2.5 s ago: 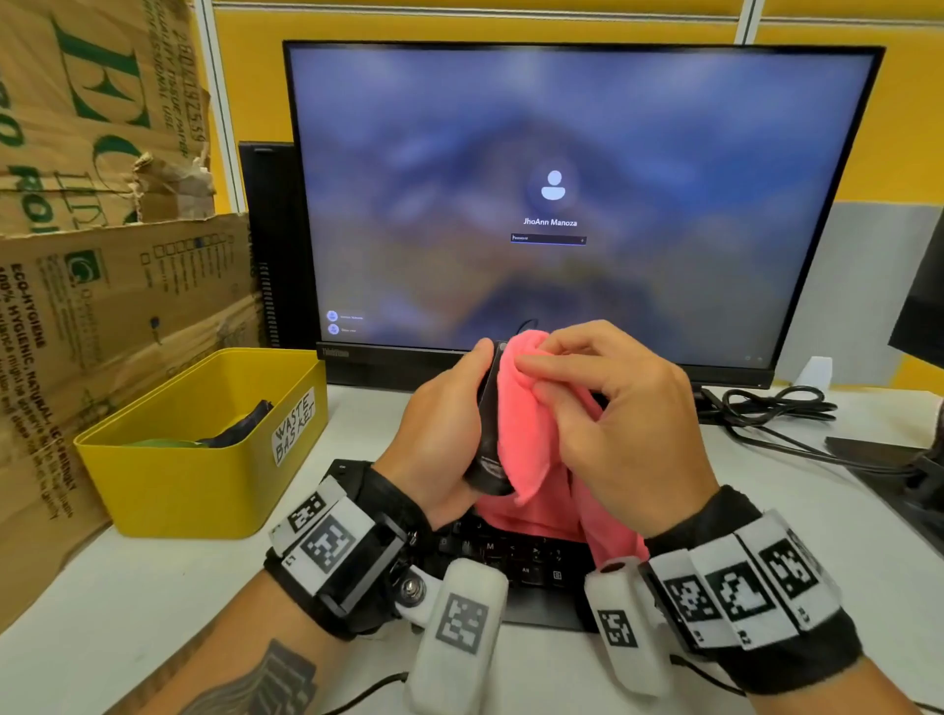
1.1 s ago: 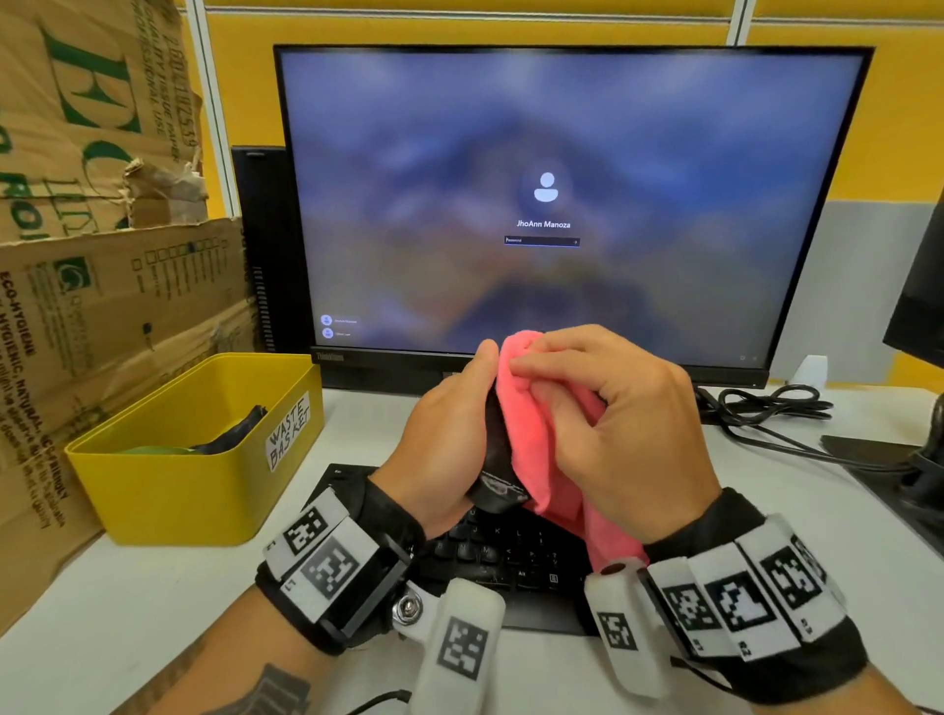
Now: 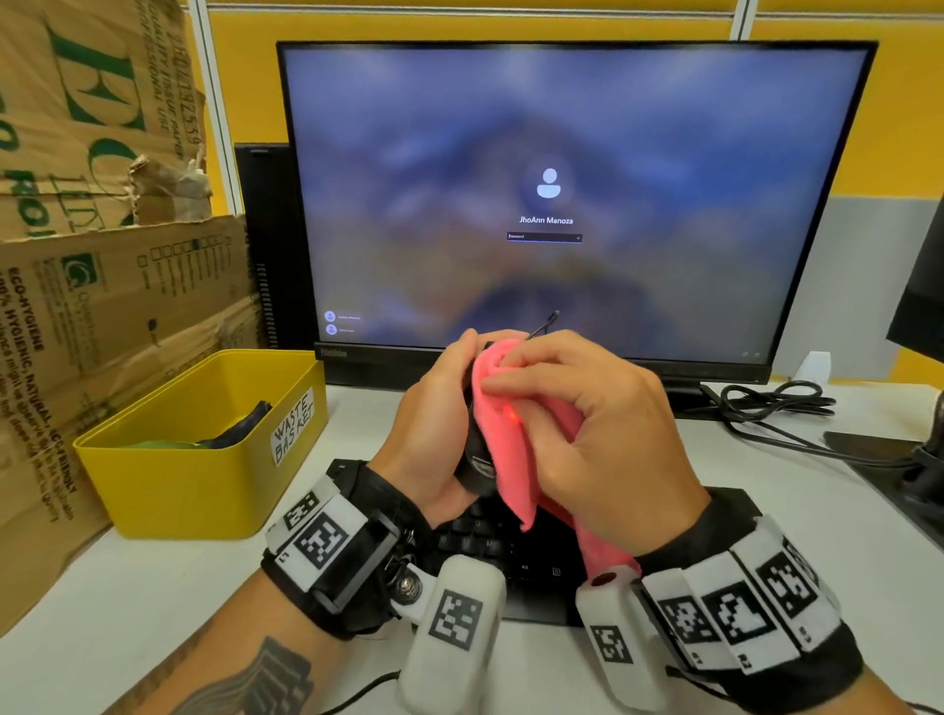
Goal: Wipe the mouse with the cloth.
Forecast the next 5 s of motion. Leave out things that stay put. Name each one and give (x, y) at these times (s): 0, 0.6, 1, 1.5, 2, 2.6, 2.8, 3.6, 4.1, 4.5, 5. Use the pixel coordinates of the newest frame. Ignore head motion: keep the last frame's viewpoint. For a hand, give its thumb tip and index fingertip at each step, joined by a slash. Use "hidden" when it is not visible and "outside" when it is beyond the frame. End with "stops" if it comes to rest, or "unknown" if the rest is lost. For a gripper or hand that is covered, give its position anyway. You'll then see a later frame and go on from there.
black wired computer mouse: (476, 435) (476, 380) (476, 378) (477, 392) (509, 452) (513, 454) (518, 435) (518, 379) (514, 362) (500, 355) (516, 377)
pink cloth: (519, 451) (492, 481) (488, 497) (533, 483) (540, 454) (555, 461) (584, 463) (595, 441) (587, 450) (583, 454) (593, 468)
left hand: (479, 332)/(530, 342) (442, 326)/(497, 329) (447, 321)/(497, 326) (440, 314)/(492, 318) (496, 337)/(549, 351) (488, 330)/(566, 370) (487, 324)/(549, 355) (482, 308)/(519, 312) (481, 307)/(507, 303) (520, 334)/(517, 303) (572, 379)/(524, 323)
right hand: (523, 398)/(492, 382) (493, 442)/(463, 449) (481, 460)/(459, 446) (516, 439)/(505, 431) (525, 388)/(505, 381) (535, 387)/(510, 372) (557, 375)/(540, 364) (582, 352)/(596, 332) (568, 354)/(588, 351) (582, 364)/(607, 326) (549, 366)/(581, 340)

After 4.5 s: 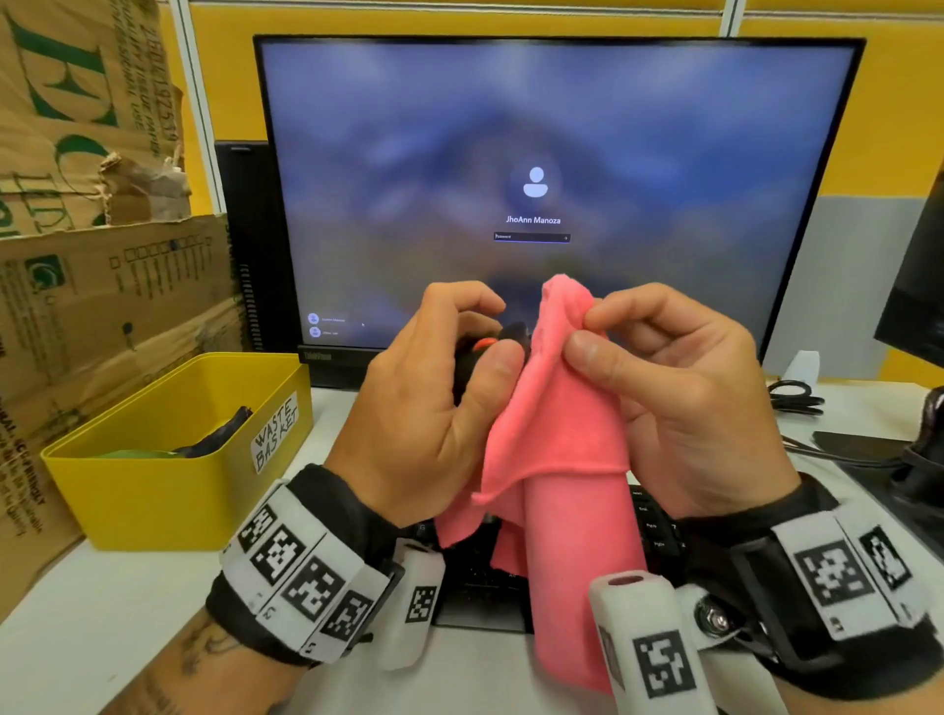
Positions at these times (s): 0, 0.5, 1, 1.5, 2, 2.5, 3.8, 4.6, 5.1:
black wired computer mouse: (482, 361) (501, 383) (498, 388) (498, 382) (487, 373) (481, 368) (470, 396) (459, 402) (472, 387)
pink cloth: (568, 464) (579, 477) (568, 490) (587, 480) (581, 478) (583, 485) (551, 492) (526, 487) (540, 484)
left hand: (503, 340)/(501, 306) (558, 386)/(509, 327) (554, 439)/(509, 326) (544, 442)/(520, 338) (535, 430)/(509, 330) (521, 419)/(497, 321) (530, 425)/(519, 350) (523, 422)/(520, 358) (532, 426)/(516, 345)
right hand: (567, 371)/(593, 330) (534, 371)/(567, 344) (557, 385)/(570, 356) (575, 360)/(603, 336) (565, 355)/(593, 344) (552, 352)/(575, 356) (520, 378)/(528, 371) (505, 385)/(479, 379) (530, 371)/(515, 368)

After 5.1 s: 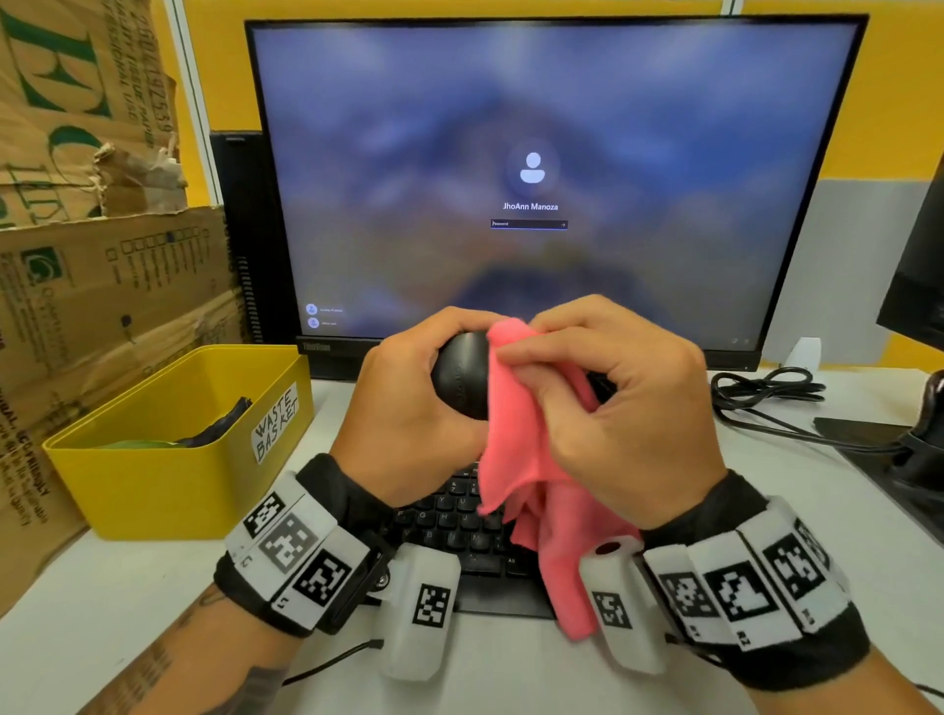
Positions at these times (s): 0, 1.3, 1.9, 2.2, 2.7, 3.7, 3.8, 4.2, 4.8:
black wired computer mouse: (469, 374) (490, 388) (482, 393) (487, 353) (489, 389) (496, 423) (500, 424) (500, 390) (487, 392)
pink cloth: (537, 469) (558, 492) (546, 495) (564, 448) (564, 461) (568, 479) (571, 483) (599, 449) (559, 472)
left hand: (529, 412)/(512, 331) (540, 436)/(528, 350) (530, 433)/(527, 364) (536, 405)/(502, 315) (535, 356)/(530, 338) (473, 312)/(553, 358) (482, 310)/(549, 371) (456, 297)/(536, 329) (450, 299)/(529, 330)
right hand: (526, 358)/(511, 354) (555, 344)/(557, 381) (546, 357)/(545, 386) (571, 334)/(577, 328) (560, 350)/(553, 313) (531, 358)/(510, 359) (538, 353)/(513, 353) (607, 331)/(588, 307) (529, 355)/(520, 358)

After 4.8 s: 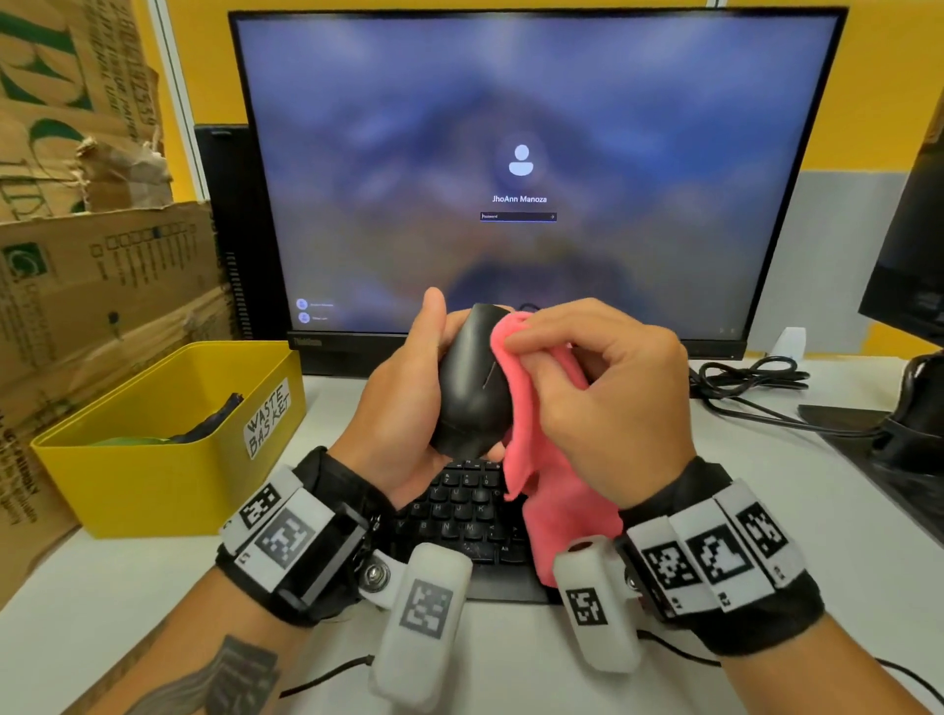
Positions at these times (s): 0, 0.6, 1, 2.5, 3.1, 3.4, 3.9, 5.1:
black wired computer mouse: (478, 383) (455, 346) (451, 312) (463, 353) (458, 370) (474, 367) (518, 389) (518, 388)
pink cloth: (549, 460) (522, 429) (505, 422) (548, 440) (546, 449) (556, 446) (584, 427) (561, 434)
left hand: (439, 291)/(518, 321) (450, 288)/(492, 297) (450, 293)/(520, 305) (433, 306)/(465, 320) (455, 327)/(495, 343) (448, 300)/(481, 335) (496, 302)/(547, 382) (508, 318)/(540, 358)
right hand: (519, 346)/(510, 348) (511, 327)/(502, 314) (480, 368)/(474, 342) (505, 408)/(503, 344) (499, 403)/(507, 363) (509, 369)/(525, 350) (552, 333)/(557, 303) (538, 329)/(556, 334)

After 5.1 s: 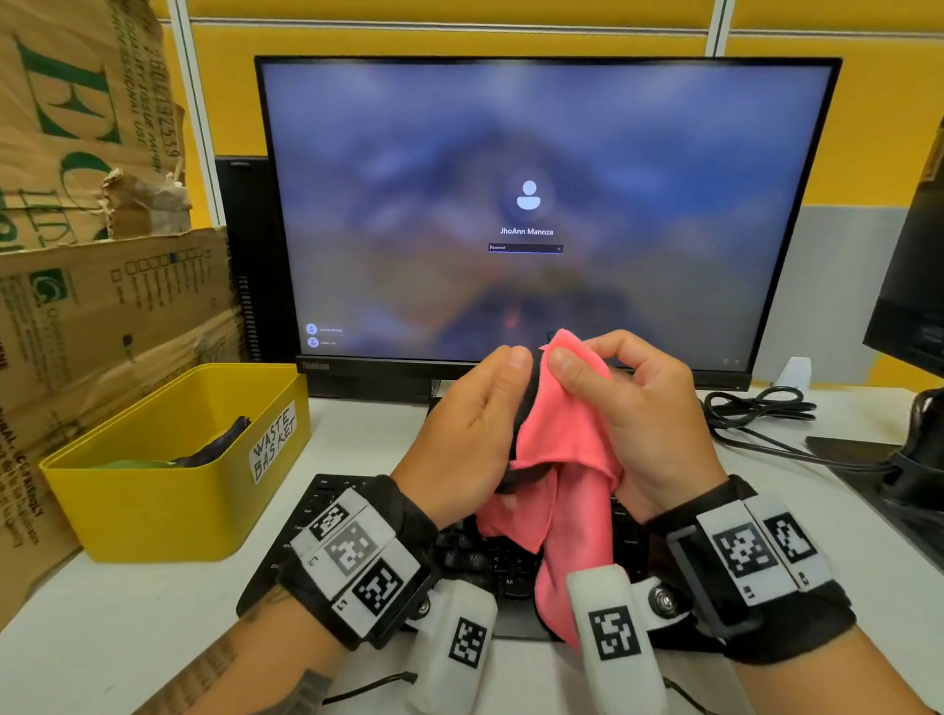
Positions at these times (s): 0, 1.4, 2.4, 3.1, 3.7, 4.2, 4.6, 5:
black wired computer mouse: (525, 417) hidden (472, 375) (490, 342) (518, 349) (526, 370) (536, 394) (516, 394)
pink cloth: (568, 464) (570, 465) (523, 473) (521, 491) (555, 466) (555, 481) (563, 485) (564, 487)
left hand: (515, 348)/(546, 388) (521, 343)/(543, 379) (444, 302)/(519, 348) (484, 326)/(485, 322) (548, 402)/(522, 342) (527, 367)/(510, 353) (525, 354)/(560, 347) (486, 338)/(545, 345)
right hand: (545, 359)/(563, 364) (541, 371)/(547, 350) (505, 403)/(498, 370) (491, 407)/(485, 358) (542, 348)/(551, 368) (561, 362)/(534, 364) (569, 361)/(579, 377) (571, 352)/(571, 361)

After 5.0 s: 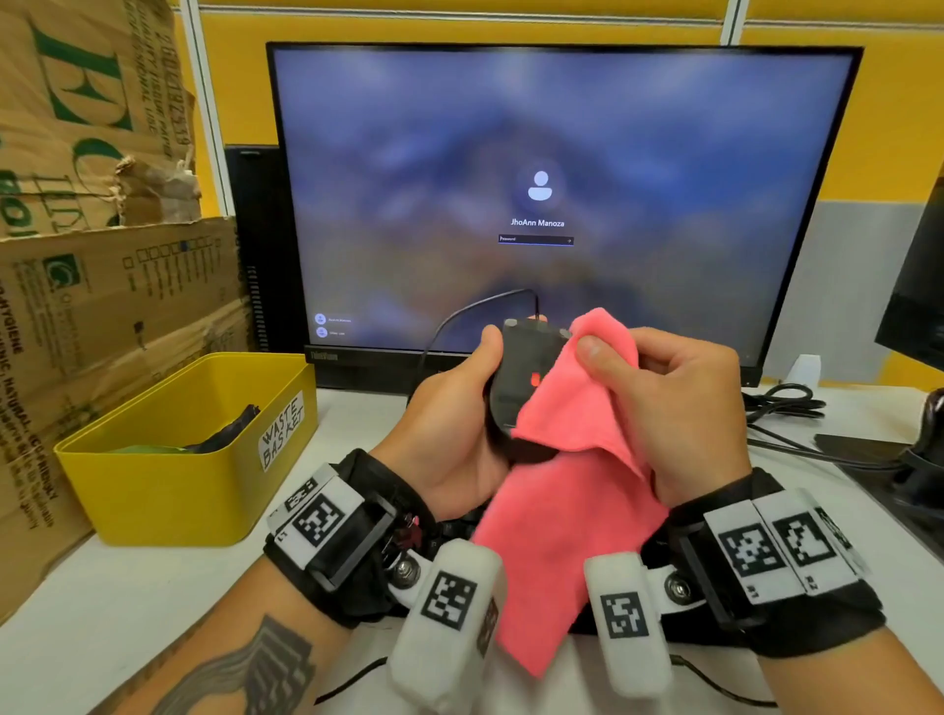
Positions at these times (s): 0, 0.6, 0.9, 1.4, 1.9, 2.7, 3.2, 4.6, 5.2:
black wired computer mouse: (525, 386) (515, 391) (516, 408) (517, 420) (521, 427) (473, 321) (488, 381) (506, 380) (501, 400)
pink cloth: (572, 479) (551, 484) (558, 487) (556, 497) (557, 501) (507, 468) (555, 460) (547, 440) (547, 454)
left hand: (496, 330)/(554, 337) (503, 319)/(555, 312) (509, 328)/(562, 326) (518, 334)/(571, 335) (517, 334)/(570, 341) (448, 299)/(504, 305) (443, 310)/(499, 322) (492, 327)/(533, 348) (508, 349)/(528, 347)
right hand: (582, 345)/(581, 354) (546, 355)/(540, 326) (551, 352)/(539, 330) (541, 362)/(523, 341) (544, 361)/(523, 346) (466, 427)/(454, 404) (540, 375)/(541, 345) (556, 359)/(548, 347) (535, 387)/(556, 395)

